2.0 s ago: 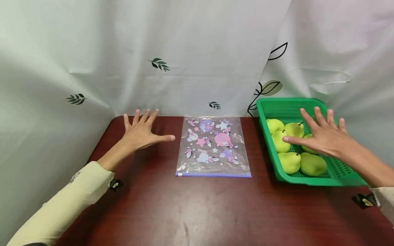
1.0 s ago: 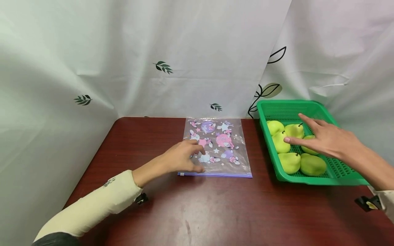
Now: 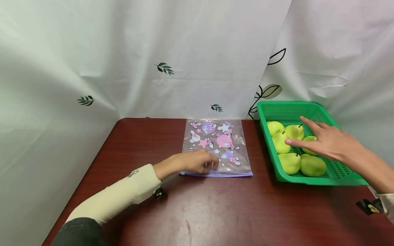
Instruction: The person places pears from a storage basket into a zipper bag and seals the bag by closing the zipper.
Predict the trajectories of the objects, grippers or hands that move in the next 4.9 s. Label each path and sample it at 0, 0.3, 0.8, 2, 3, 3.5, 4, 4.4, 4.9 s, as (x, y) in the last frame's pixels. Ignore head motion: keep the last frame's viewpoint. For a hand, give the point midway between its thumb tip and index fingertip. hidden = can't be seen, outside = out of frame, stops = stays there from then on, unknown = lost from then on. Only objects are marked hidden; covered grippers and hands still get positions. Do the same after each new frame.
clear cartoon-printed zipper bag: (215, 148) (216, 148) (216, 148) (207, 157) (203, 154) (202, 156) (202, 155) (201, 155) (202, 151)
left hand: (207, 172) (209, 174) (211, 175) (217, 156) (220, 152) (219, 148) (217, 141) (214, 140) (214, 134)
right hand: (298, 129) (299, 129) (298, 133) (293, 137) (291, 154) (290, 154) (289, 161) (289, 163) (292, 161)

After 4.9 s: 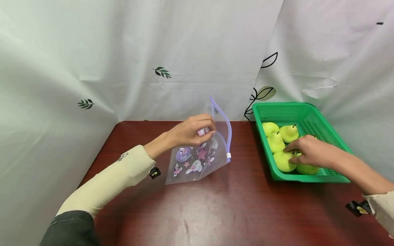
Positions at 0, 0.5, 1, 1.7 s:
clear cartoon-printed zipper bag: (199, 151) (204, 146) stops
yellow-green pear: (284, 161) (286, 158) (290, 146) (267, 111)
left hand: (211, 134) (214, 127) stops
right hand: (287, 159) (289, 156) (295, 143) (278, 109)

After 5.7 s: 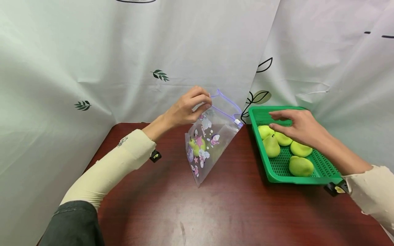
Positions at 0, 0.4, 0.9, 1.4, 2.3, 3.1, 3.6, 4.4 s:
yellow-green pear: (271, 146) (271, 146) (271, 146) (271, 146) (271, 147) (271, 145) (271, 137) (270, 118)
right hand: (270, 120) (270, 125) (271, 134) (268, 138) (269, 143) (272, 143) (274, 134) (275, 115)

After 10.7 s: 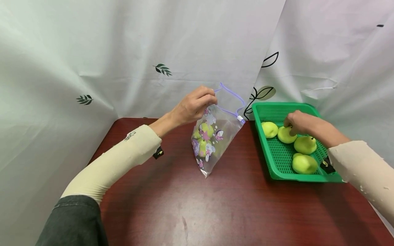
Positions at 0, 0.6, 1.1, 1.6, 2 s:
yellow-green pear: (287, 135) (289, 130) (288, 123) (285, 110) (280, 102)
right hand: (292, 132) (297, 126) (293, 119) (292, 107) (286, 100)

